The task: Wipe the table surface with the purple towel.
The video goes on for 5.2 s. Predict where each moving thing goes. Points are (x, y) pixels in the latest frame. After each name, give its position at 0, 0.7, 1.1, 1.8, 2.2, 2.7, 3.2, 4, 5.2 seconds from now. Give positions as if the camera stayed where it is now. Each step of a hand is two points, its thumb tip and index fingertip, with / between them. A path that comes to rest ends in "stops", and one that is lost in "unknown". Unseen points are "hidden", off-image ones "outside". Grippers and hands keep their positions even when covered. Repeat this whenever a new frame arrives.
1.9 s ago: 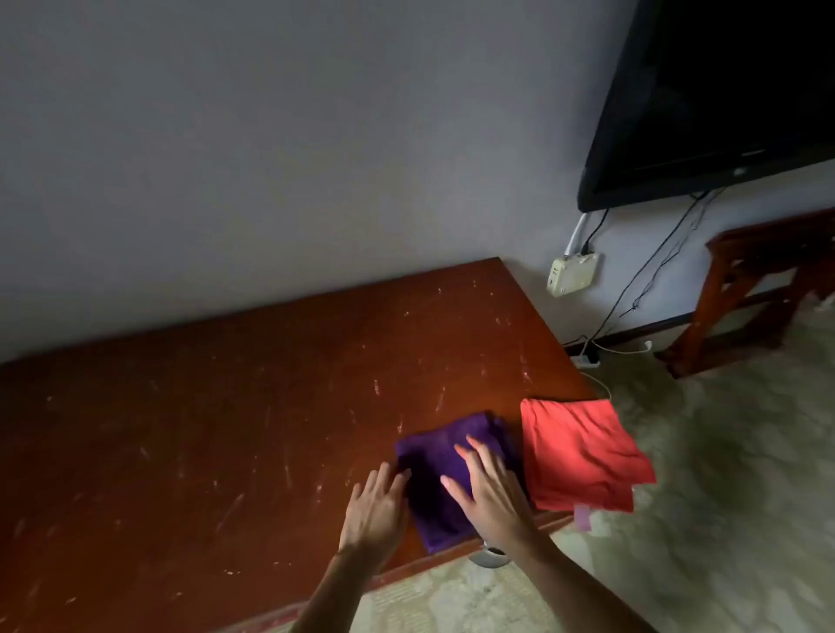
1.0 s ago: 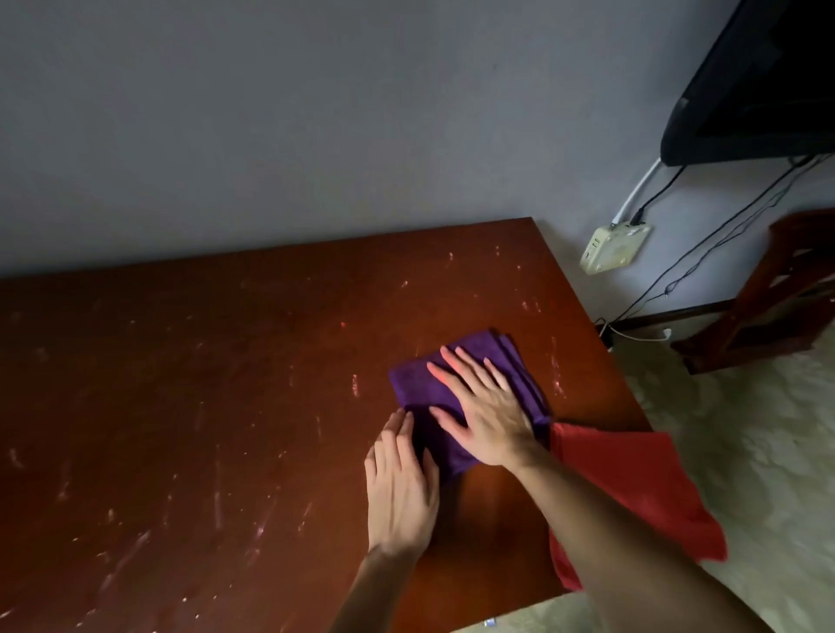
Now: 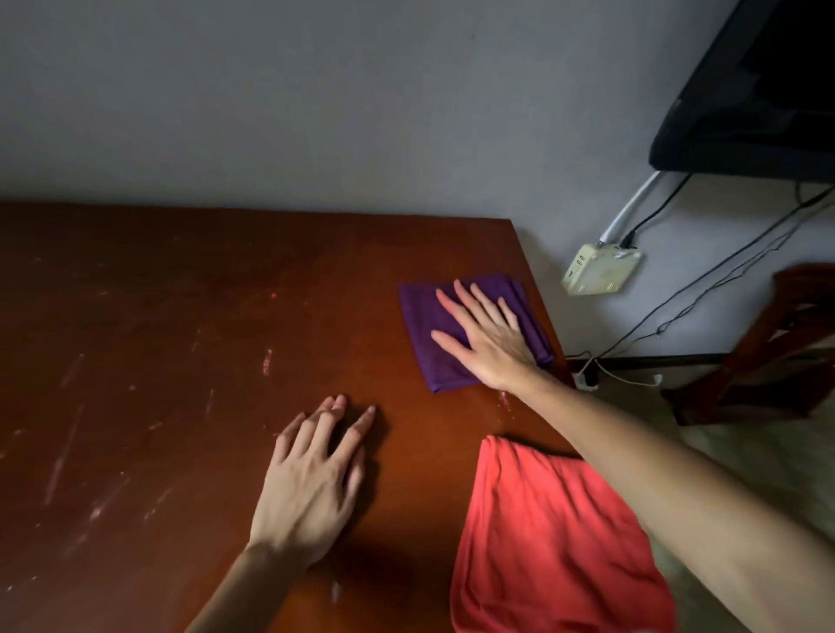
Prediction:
purple folded towel: (472, 332) (498, 291) (488, 237) (538, 390) (450, 269) (421, 269) (341, 506) (278, 309) (123, 604)
left hand: (360, 453)/(367, 412) (387, 427)/(380, 387) (388, 423)/(381, 386) (387, 425)/(377, 387) (389, 422)/(382, 385) (388, 418)/(377, 385) (191, 539)/(199, 504) (147, 579)/(167, 513) outside
right hand: (437, 330)/(441, 288) (476, 300)/(462, 268) (464, 234)/(465, 211) (512, 424)/(508, 361) (413, 282)/(408, 246) (372, 277)/(392, 241) (253, 550)/(296, 450) (238, 338)/(237, 293) outside/(66, 536)

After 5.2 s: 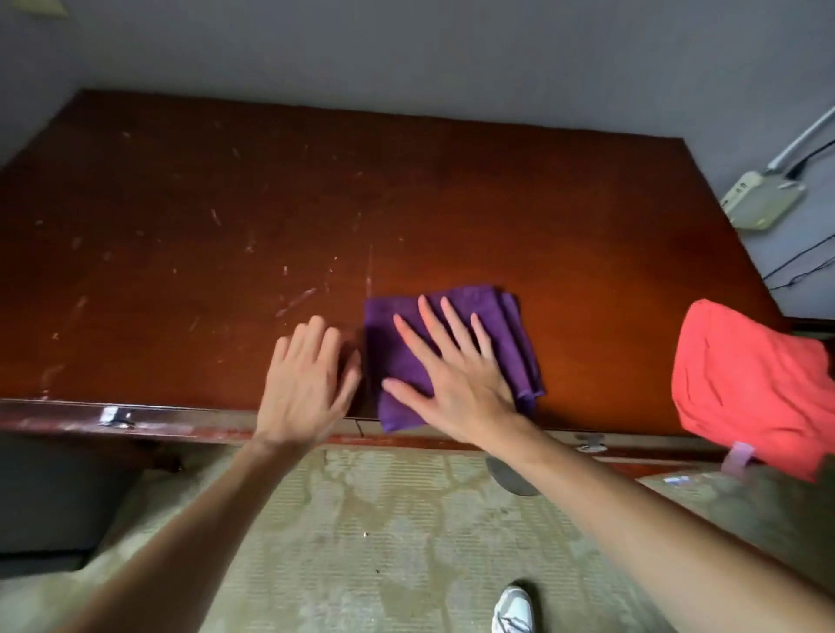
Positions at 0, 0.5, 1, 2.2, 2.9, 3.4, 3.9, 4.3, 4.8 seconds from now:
purple folded towel: (450, 358) (417, 258) (420, 142) (332, 351) (320, 141) (322, 164) (238, 361) (225, 298) (240, 147)
left hand: (349, 354)/(335, 351) (307, 346)/(306, 326) (306, 347)/(314, 326) (213, 344)/(210, 320) (196, 342)/(212, 319) (198, 339)/(209, 319) (155, 333)/(152, 324) (124, 332)/(132, 300) (122, 334)/(145, 309)
right hand: (388, 382)/(400, 317) (388, 286)/(369, 242) (381, 148)/(389, 123) (289, 398)/(274, 331) (289, 153)/(290, 128) (269, 172)/(291, 143) (163, 392)/(192, 323) (201, 346)/(171, 296) (208, 163)/(210, 140)

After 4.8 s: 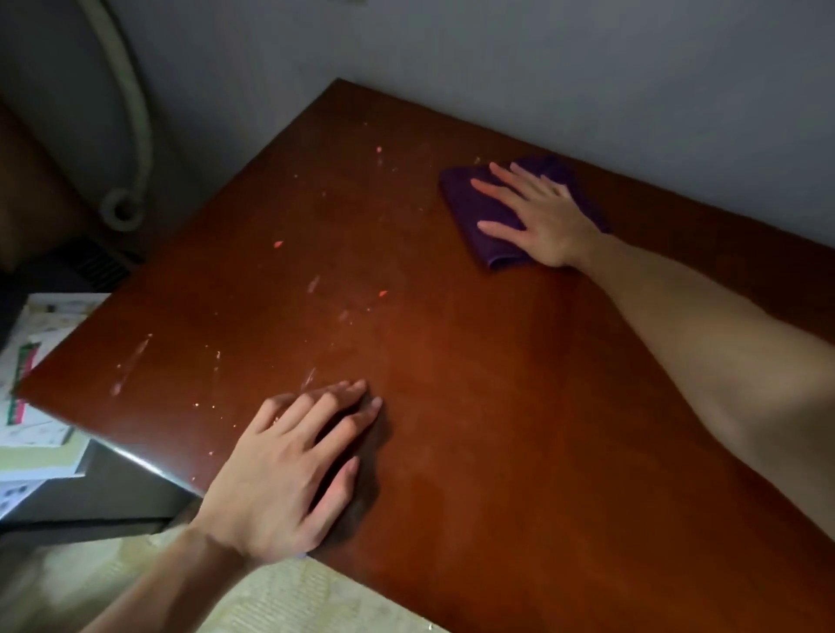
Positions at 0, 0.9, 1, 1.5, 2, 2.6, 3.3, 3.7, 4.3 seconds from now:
purple folded towel: (519, 210) (425, 368) (390, 412) (320, 418) (424, 177) (443, 159) (189, 447) (238, 343) (338, 125)
left hand: (356, 458)/(374, 409) (314, 445)/(315, 435) (274, 429)/(277, 419) (172, 370)/(208, 341) (169, 367)/(216, 344) (165, 372)/(217, 345) (85, 337)/(124, 313) (100, 331)/(140, 304) (117, 339)/(156, 311)
right hand: (482, 225)/(475, 186) (345, 363)/(396, 302) (311, 406)/(365, 334) (264, 464)/(262, 376) (381, 191)/(393, 156) (389, 156)/(418, 128) (115, 479)/(136, 394) (210, 362)/(190, 310) (303, 125)/(315, 108)

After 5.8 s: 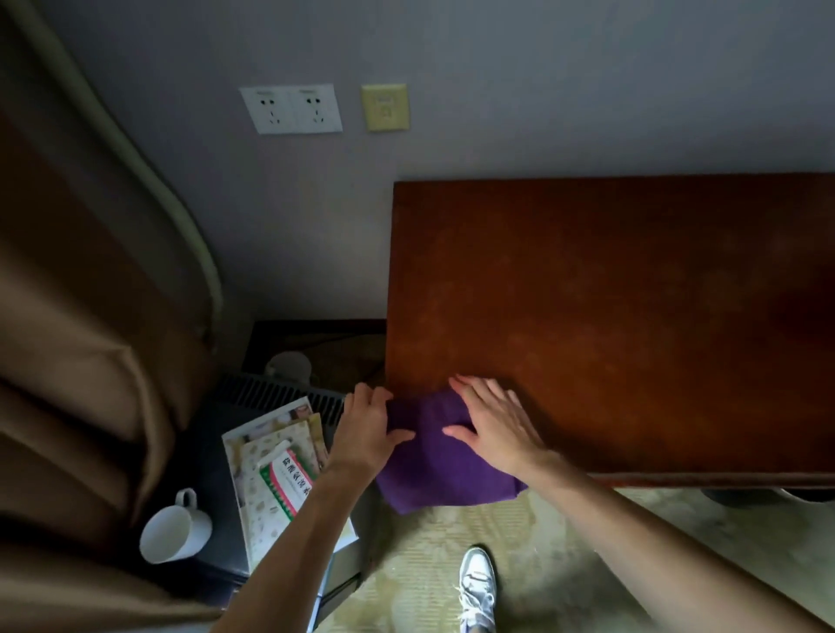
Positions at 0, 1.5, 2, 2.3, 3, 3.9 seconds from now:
purple folded towel: (447, 450) (443, 428) (443, 332) (439, 232) (491, 273) (554, 315)
left hand: (413, 427)/(391, 393) (369, 407)/(369, 400) (380, 357)/(376, 351) (431, 333)/(427, 316) (444, 349)/(439, 330) (506, 361)/(494, 336)
right hand: (442, 429)/(450, 381) (402, 440)/(404, 389) (420, 347)/(402, 313) (418, 237)/(405, 215) (458, 271)/(469, 239) (534, 320)/(514, 286)

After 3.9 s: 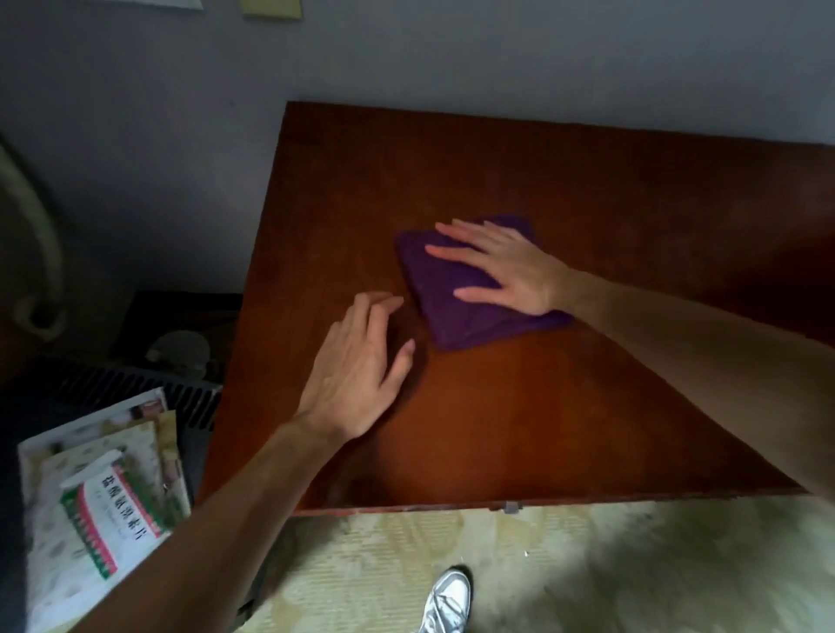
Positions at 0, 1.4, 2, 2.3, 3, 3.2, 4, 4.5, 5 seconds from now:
purple folded towel: (483, 282) (652, 455) (590, 225) (577, 159) (728, 411) (747, 421) (672, 169) (725, 233) outside
left hand: (409, 342)/(397, 306) (516, 368)/(505, 339) (552, 330)/(529, 299) (554, 331)/(533, 300) (566, 350)/(543, 323) (608, 359)/(588, 338) (650, 342)/(625, 311) (661, 346)/(633, 310) (686, 338)/(639, 319)
right hand: (455, 287)/(433, 243) (624, 512)/(597, 408) (573, 234)/(546, 194) (554, 159)/(546, 130) (690, 422)/(690, 349) (714, 441)/(696, 363) (660, 163)/(640, 136) (702, 231)/(709, 196) (827, 427)/(808, 356)

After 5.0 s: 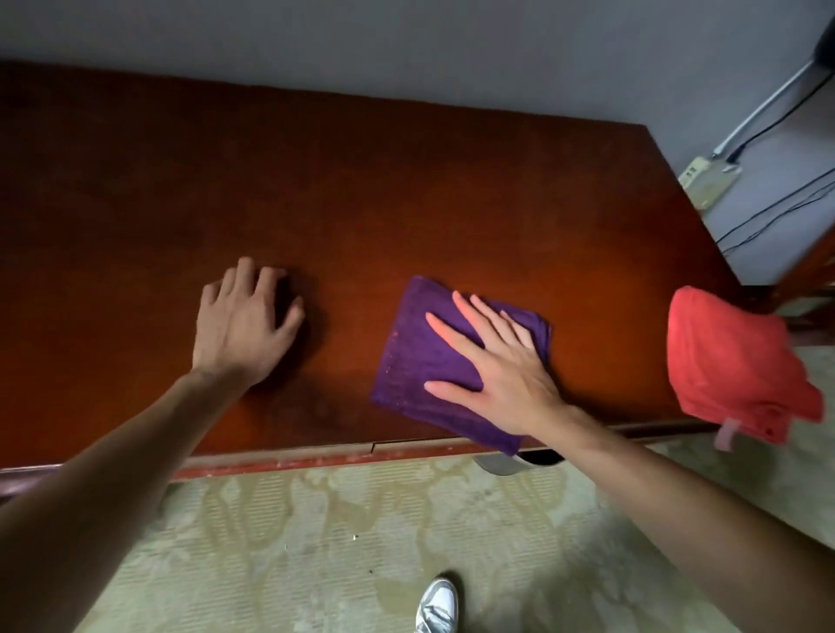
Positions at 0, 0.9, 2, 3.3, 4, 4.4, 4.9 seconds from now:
purple folded towel: (462, 363) (489, 136) (589, 278) (682, 245) (608, 151) (587, 246) (600, 345)
left hand: (299, 297)/(279, 281) (417, 286)/(404, 249) (538, 268)/(523, 253) (546, 249)/(528, 229) (510, 248)/(497, 222) (508, 249)/(489, 230) (564, 331)/(552, 298)
right hand: (431, 380)/(433, 312) (465, 127)/(474, 106) (577, 283)/(557, 243) (670, 250)/(663, 213) (582, 147)/(590, 123) (563, 255)/(562, 214) (577, 364)/(585, 288)

